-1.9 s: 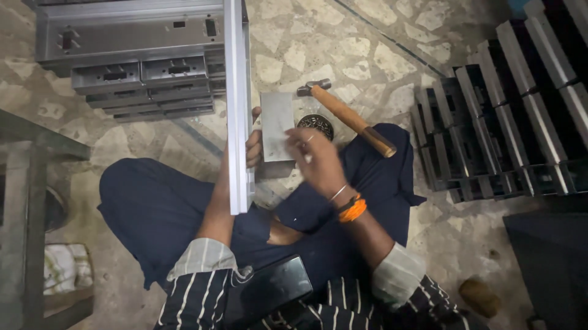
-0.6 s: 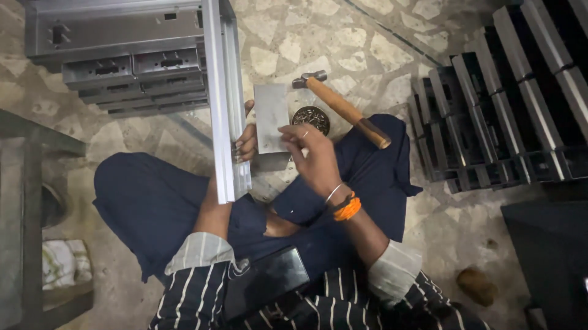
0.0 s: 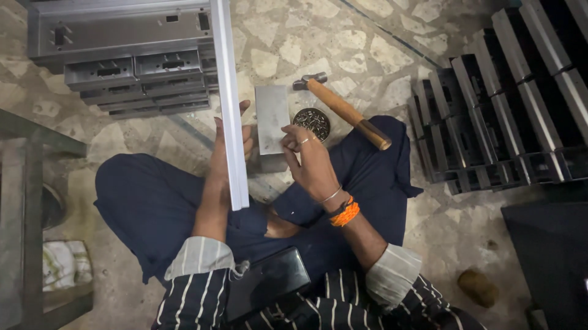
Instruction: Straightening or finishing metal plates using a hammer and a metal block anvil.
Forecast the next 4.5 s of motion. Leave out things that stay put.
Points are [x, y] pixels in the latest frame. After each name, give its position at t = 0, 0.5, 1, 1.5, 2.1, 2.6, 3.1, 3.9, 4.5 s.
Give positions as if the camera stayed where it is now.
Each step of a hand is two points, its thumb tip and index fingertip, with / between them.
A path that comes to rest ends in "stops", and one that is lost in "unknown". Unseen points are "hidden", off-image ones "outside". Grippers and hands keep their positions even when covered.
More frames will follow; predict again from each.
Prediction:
silver metal tray panel with cutouts: [230, 92] [258, 74] [268, 74] [268, 75] [270, 77] [269, 77] [269, 78] [265, 80] [263, 80]
hammer with wooden handle: [343, 109] [343, 109] [343, 109] [343, 109] [343, 109] [343, 109] [343, 109] [336, 96] [316, 170]
left hand: [214, 118]/[247, 104] [246, 86]/[247, 85] [263, 91]/[257, 76] [262, 91]/[256, 78] [264, 92]/[256, 77] [263, 93]/[256, 79] [264, 95]/[256, 80] [260, 95]/[252, 83] [259, 96]/[252, 85]
right hand: [286, 152]/[285, 129] [302, 157]/[297, 147] [296, 156]/[303, 137] [295, 155]/[302, 137] [297, 156]/[302, 138] [298, 156]/[303, 138] [299, 157]/[301, 141] [332, 101]/[339, 91] [309, 193]/[318, 185]

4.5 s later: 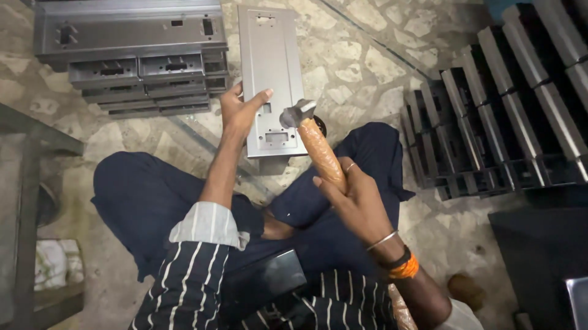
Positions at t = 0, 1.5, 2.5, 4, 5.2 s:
silver metal tray panel with cutouts: [273, 80] [275, 82] [274, 81] [279, 73] [233, 97]
hammer with wooden handle: [325, 160] [340, 120] [307, 166] [330, 104] [330, 104]
left hand: [269, 94]/[262, 84] [271, 93]/[265, 85] [272, 94]/[265, 84] [268, 89]/[265, 89] [235, 125]/[261, 122]
right hand: [317, 182]/[326, 176] [326, 147]/[337, 134] [301, 182]/[323, 181] [299, 98]/[302, 78] [314, 129]/[309, 123]

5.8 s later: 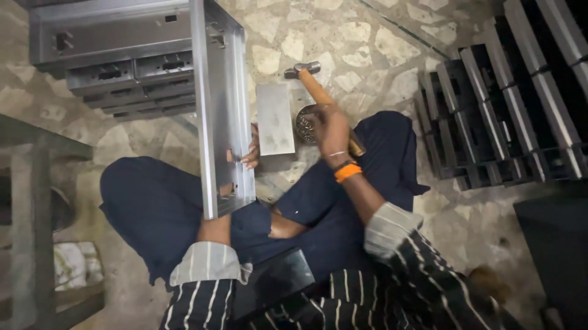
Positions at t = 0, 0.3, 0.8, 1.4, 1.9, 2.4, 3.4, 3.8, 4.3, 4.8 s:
silver metal tray panel with cutouts: [223, 105] [222, 104] [222, 108] [222, 109] [221, 109] [223, 109] [262, 93] [267, 90] stops
left hand: [225, 132]/[251, 131] [228, 133]/[252, 132] [225, 135]/[250, 134] [226, 134]/[251, 134] [225, 134]/[251, 133] [226, 135]/[251, 134] [247, 99]/[249, 107] [258, 105]/[254, 101] stops
right hand: [308, 118]/[310, 112] [302, 134]/[298, 124] [270, 156]/[268, 151] [284, 153]/[281, 135] [289, 147]/[295, 128] [280, 152]/[279, 132] [296, 170]/[298, 158] [297, 167]/[299, 152] stops

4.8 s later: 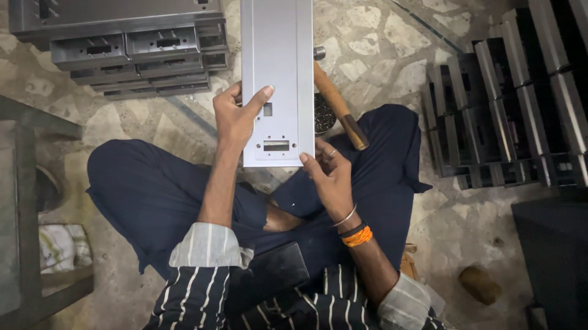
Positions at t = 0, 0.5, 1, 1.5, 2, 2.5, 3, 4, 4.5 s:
hammer with wooden handle: [334, 96] [334, 96] [334, 96] [334, 96] [334, 96] [330, 99] [332, 93] [324, 159] [308, 175]
right hand: [304, 157]/[307, 140] [304, 156]/[307, 142] [304, 156]/[307, 141] [304, 156]/[305, 143] [305, 153]/[303, 143] [323, 99]/[325, 84] [330, 84]/[335, 79] [317, 180]/[324, 166] [306, 194]/[320, 183]

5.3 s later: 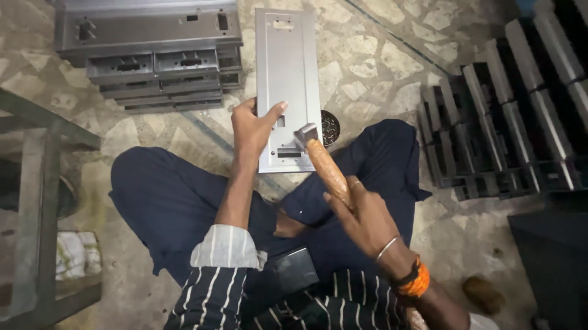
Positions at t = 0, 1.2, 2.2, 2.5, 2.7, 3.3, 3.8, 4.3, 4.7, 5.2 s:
silver metal tray panel with cutouts: [288, 90] [286, 89] [286, 89] [287, 88] [285, 88] [287, 88] [286, 85] [288, 80] [291, 82] [219, 95]
hammer with wooden handle: [333, 179] [327, 159] [334, 174] [417, 102] [355, 149] [321, 165] [363, 114] [351, 99] [356, 95] [356, 95]
left hand: [282, 104]/[275, 105] [281, 103]/[274, 104] [283, 102]/[275, 101] [281, 100]/[274, 100] [281, 101]/[273, 100] [281, 101]/[274, 102] [276, 95]/[273, 100] [271, 89]/[270, 93] [267, 87]/[271, 91] [236, 120]/[259, 104]
right hand: [330, 193]/[343, 186] [321, 178]/[333, 168] [327, 189]/[346, 186] [370, 146]/[382, 140] [336, 172]/[348, 163] [322, 180]/[337, 172] [347, 106]/[350, 115] [341, 100]/[344, 91] [322, 86]/[312, 94] [317, 92]/[312, 90]

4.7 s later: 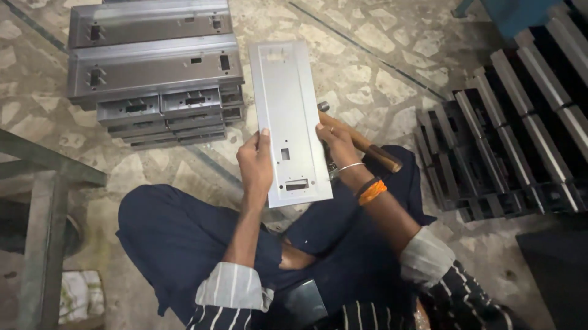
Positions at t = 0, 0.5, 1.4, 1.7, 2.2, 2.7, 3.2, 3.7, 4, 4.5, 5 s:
silver metal tray panel with cutouts: [289, 124] [221, 139] [221, 139] [225, 139] [225, 136] [229, 137] [225, 133] [228, 133] [227, 134] [234, 133] [242, 137]
left hand: [266, 131]/[271, 133] [238, 163]/[259, 145] [236, 170]/[261, 152] [243, 187]/[263, 149] [241, 184]/[262, 148] [244, 181]/[262, 149] [239, 166]/[260, 149] [245, 172]/[262, 150] [242, 173]/[261, 148] [248, 186]/[266, 153] [252, 179]/[270, 156]
right hand: [320, 125]/[311, 131] [315, 132]/[310, 129] [322, 159]/[322, 155] [319, 154]/[321, 150] [316, 150]/[317, 146] [287, 177]/[284, 173] [290, 178]/[282, 166] [287, 179]/[282, 174] [291, 172]/[289, 167] [303, 157]/[298, 152] [303, 158]/[296, 144]

